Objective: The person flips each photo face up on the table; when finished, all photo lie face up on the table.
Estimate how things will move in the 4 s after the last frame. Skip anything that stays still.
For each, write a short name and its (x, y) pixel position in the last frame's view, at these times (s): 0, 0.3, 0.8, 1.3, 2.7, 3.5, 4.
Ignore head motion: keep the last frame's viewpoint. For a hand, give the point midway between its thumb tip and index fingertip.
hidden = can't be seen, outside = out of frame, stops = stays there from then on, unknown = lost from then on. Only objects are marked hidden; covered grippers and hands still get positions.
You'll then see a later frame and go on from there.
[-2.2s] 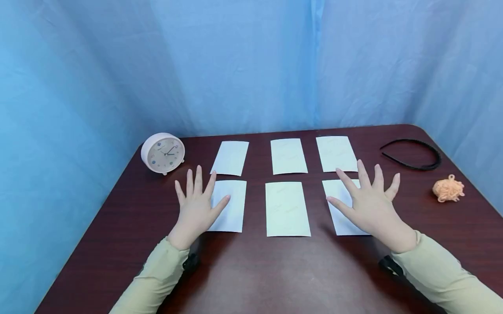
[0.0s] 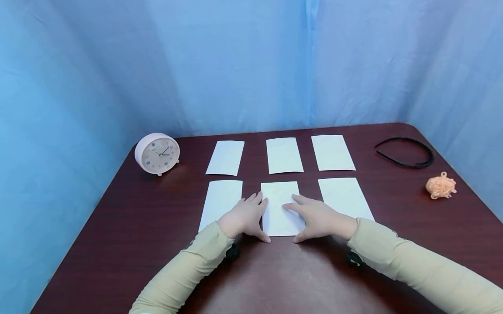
sunset road photo: (281, 208) (281, 208) (281, 207) (281, 209) (275, 189) (285, 174) (285, 167)
left hand: (274, 217) (273, 217) (274, 215) (276, 219) (258, 198) (260, 180) (261, 179)
right hand: (293, 222) (292, 222) (291, 222) (290, 222) (300, 193) (308, 174) (308, 175)

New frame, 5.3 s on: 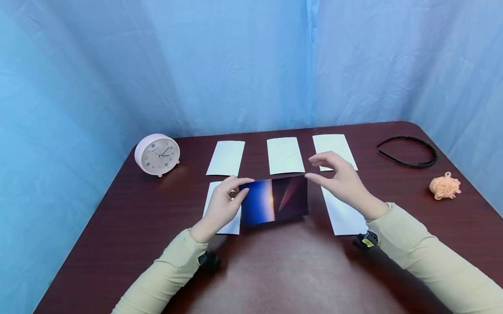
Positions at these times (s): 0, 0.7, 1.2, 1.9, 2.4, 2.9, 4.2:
sunset road photo: (275, 200) (270, 216) (272, 213) (281, 178) (283, 171) (279, 174) (283, 195)
left hand: (256, 185) (260, 191) (263, 181) (240, 169) (259, 175) (262, 176) (267, 189)
right hand: (311, 168) (285, 205) (289, 203) (302, 179) (305, 176) (302, 179) (306, 190)

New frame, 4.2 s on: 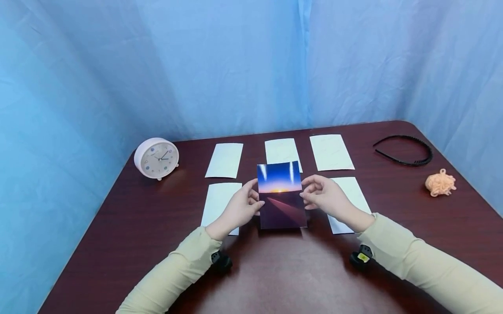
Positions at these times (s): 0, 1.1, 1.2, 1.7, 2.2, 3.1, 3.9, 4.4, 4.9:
sunset road photo: (281, 194) (286, 206) (286, 206) (287, 205) stops
left hand: (266, 190) (273, 201) (273, 201) (273, 200) (273, 198) (270, 195) (278, 191) (305, 188) (335, 201)
right hand: (304, 190) (306, 203) (306, 202) (306, 202) (306, 200) (306, 199) (326, 198) (347, 195) (360, 204)

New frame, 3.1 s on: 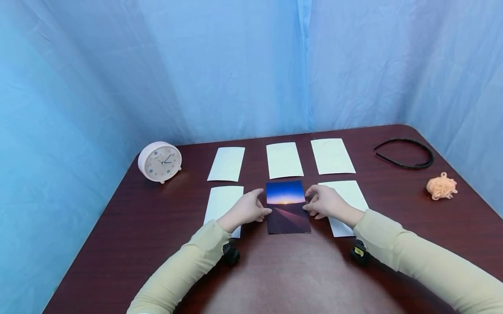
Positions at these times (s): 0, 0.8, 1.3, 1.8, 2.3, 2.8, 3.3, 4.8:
pink photo with four silhouettes: (347, 207) (347, 207) (347, 207) (347, 207) (347, 207) (347, 208) (346, 207) (342, 197)
left hand: (271, 198) (280, 193) (306, 191) (336, 204) (350, 223) (345, 224) (344, 221) (335, 214)
right hand: (308, 201) (327, 201) (347, 198) (361, 206) (364, 213) (362, 215) (362, 219) (368, 197)

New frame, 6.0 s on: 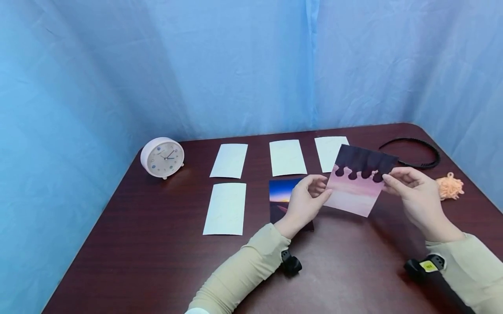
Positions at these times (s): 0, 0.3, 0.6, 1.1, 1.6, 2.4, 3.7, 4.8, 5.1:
pink photo with four silhouettes: (359, 180) (357, 174) (351, 165) (339, 161) (338, 166) (337, 199) (334, 203) (332, 168) (327, 169)
left hand: (333, 185) (326, 183) (322, 184) (314, 179) (311, 181) (307, 191) (306, 181) (310, 177) (311, 180)
right hand: (388, 174) (386, 172) (380, 170) (366, 169) (369, 170) (370, 177) (362, 200) (355, 183) (351, 184)

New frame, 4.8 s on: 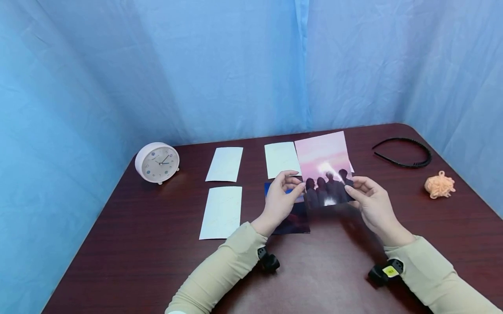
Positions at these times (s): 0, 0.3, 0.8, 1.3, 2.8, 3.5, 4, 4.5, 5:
pink photo with four silhouettes: (326, 169) (322, 170) (322, 175) (329, 181) (349, 191) (349, 201) stops
left hand: (306, 178) (306, 182) (308, 185) (312, 187) (329, 189) (335, 207) (336, 208) (336, 209) (334, 202)
right hand: (349, 183) (346, 184) (348, 184) (356, 182) (368, 192) (368, 200) stops

